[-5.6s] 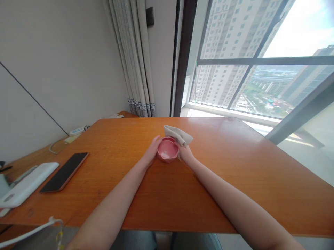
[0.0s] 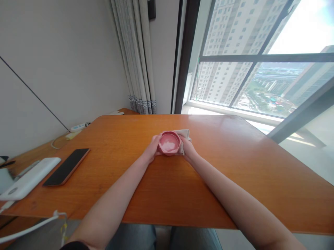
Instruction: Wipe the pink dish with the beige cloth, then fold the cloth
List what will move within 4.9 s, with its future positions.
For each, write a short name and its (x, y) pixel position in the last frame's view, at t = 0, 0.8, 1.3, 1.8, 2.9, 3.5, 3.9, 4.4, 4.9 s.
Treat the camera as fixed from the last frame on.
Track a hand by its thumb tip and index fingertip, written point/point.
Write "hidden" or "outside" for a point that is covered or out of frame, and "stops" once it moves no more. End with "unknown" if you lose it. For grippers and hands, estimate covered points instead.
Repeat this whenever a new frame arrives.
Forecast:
pink faceted dish: (170, 143) (164, 141) (165, 140) (170, 144) (171, 146) (163, 137) (186, 135) (220, 136) (221, 137)
beige cloth: (183, 138) (178, 143) (179, 144) (183, 142) hidden (174, 152) stops
left hand: (162, 134)/(164, 136) (158, 135)/(160, 134) (158, 135)/(162, 135) (162, 137)/(167, 138) (165, 138)/(168, 139) (153, 133)/(158, 134) (167, 140)/(170, 143) (176, 164)/(175, 155) (175, 155)/(174, 156)

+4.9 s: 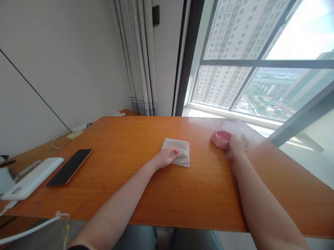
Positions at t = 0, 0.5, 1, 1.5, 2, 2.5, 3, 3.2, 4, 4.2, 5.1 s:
beige cloth: (176, 152) (164, 145) (167, 144) (169, 146) (173, 152) (175, 148) (176, 147) (165, 144) (168, 141) (168, 144) (172, 147)
left hand: (179, 156)/(178, 158) (137, 135)/(134, 130) (169, 152)/(170, 153) (168, 147)/(168, 152) (169, 147)/(169, 144) (154, 142)/(149, 141) (157, 143)/(155, 138) (144, 141)/(141, 134) (172, 148)/(175, 146) (174, 151)/(177, 151) (173, 149)/(171, 141)
right hand: (234, 133)/(241, 129) (174, 159)/(171, 151) (186, 152)/(183, 152) (176, 156)/(181, 161) (185, 150)/(184, 145) (183, 147)/(190, 140) (183, 146)/(187, 140) (179, 149)/(180, 142) (178, 151)/(177, 145) (177, 152)/(177, 145) (181, 144)/(180, 136)

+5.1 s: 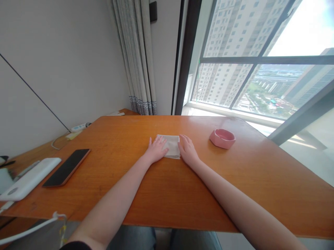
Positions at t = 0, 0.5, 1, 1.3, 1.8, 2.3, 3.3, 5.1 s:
pink faceted dish: (222, 139) (222, 139) (222, 139) (222, 139) (222, 139) (222, 139) (212, 135) (112, 138)
beige cloth: (169, 147) (191, 157) (245, 168) (245, 167) (245, 167) (245, 167) (245, 167) hidden
left hand: (170, 149)/(168, 141) (169, 151)/(170, 144) (169, 152)/(170, 145) (167, 149)/(170, 145) (165, 142)/(165, 144) (167, 143)/(166, 146) (169, 144)/(169, 141) (163, 154)/(166, 150)
right hand: (178, 144)/(178, 136) (182, 160)/(180, 148) (228, 160)/(221, 152) (177, 150)/(177, 141) (169, 144)/(169, 141) (168, 146)/(164, 144) (205, 137)/(208, 139) unknown

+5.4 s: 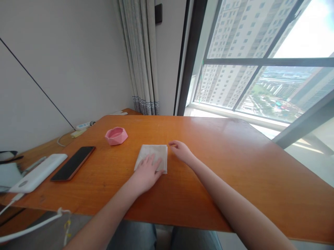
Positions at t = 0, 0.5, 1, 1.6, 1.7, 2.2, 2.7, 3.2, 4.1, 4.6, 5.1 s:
pink faceted dish: (116, 136) (116, 136) (116, 136) (116, 136) (116, 136) (116, 136) (129, 133) (175, 145) (175, 146) (174, 155) (176, 147)
beige cloth: (152, 158) (101, 162) (101, 162) (101, 162) (101, 162) (101, 162) (101, 162) (101, 162) (144, 147) (175, 136) (181, 134)
left hand: (162, 170)/(161, 160) (114, 161)/(110, 162) (175, 141)/(175, 141) (177, 145)/(178, 145) (177, 145)/(178, 145) (148, 132)/(147, 126) (137, 139)/(133, 137) (180, 158)/(178, 153) unknown
right hand: (173, 149)/(168, 147) (180, 144)/(176, 142) (181, 141)/(177, 137) (178, 143)/(174, 144) (178, 143)/(174, 144) (178, 143)/(173, 143) (181, 134)/(177, 136) (180, 140)/(176, 135) (181, 135)/(177, 135) (183, 128)/(172, 133) (185, 139)/(183, 141)

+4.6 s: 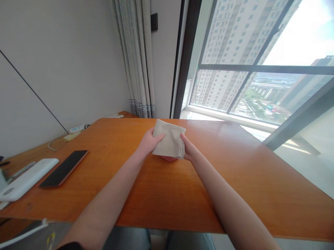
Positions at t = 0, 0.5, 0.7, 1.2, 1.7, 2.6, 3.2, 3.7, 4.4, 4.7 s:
pink faceted dish: (169, 158) (171, 150) (167, 146) (165, 144) (166, 142) (162, 142) (165, 141) stops
beige cloth: (169, 139) (175, 138) (173, 150) (171, 147) (169, 152) (166, 154) (167, 153) (169, 151) (171, 151) (171, 149)
left hand: (166, 134)/(163, 130) (166, 146)/(165, 140) (166, 147)/(164, 141) (164, 146)/(160, 145) (164, 147)/(165, 138) (160, 145)/(161, 137) (161, 145)/(161, 133) (159, 142)/(159, 143) (164, 145)/(162, 140) (165, 145)/(162, 139)
right hand: (177, 131)/(167, 136) (180, 142)/(177, 144) (172, 161)/(170, 157) (166, 154)/(165, 154) (168, 153)/(165, 153) (166, 154)/(163, 155) (166, 154)/(163, 154) (168, 153)/(165, 154) (172, 151)/(167, 153) (171, 151)/(169, 153)

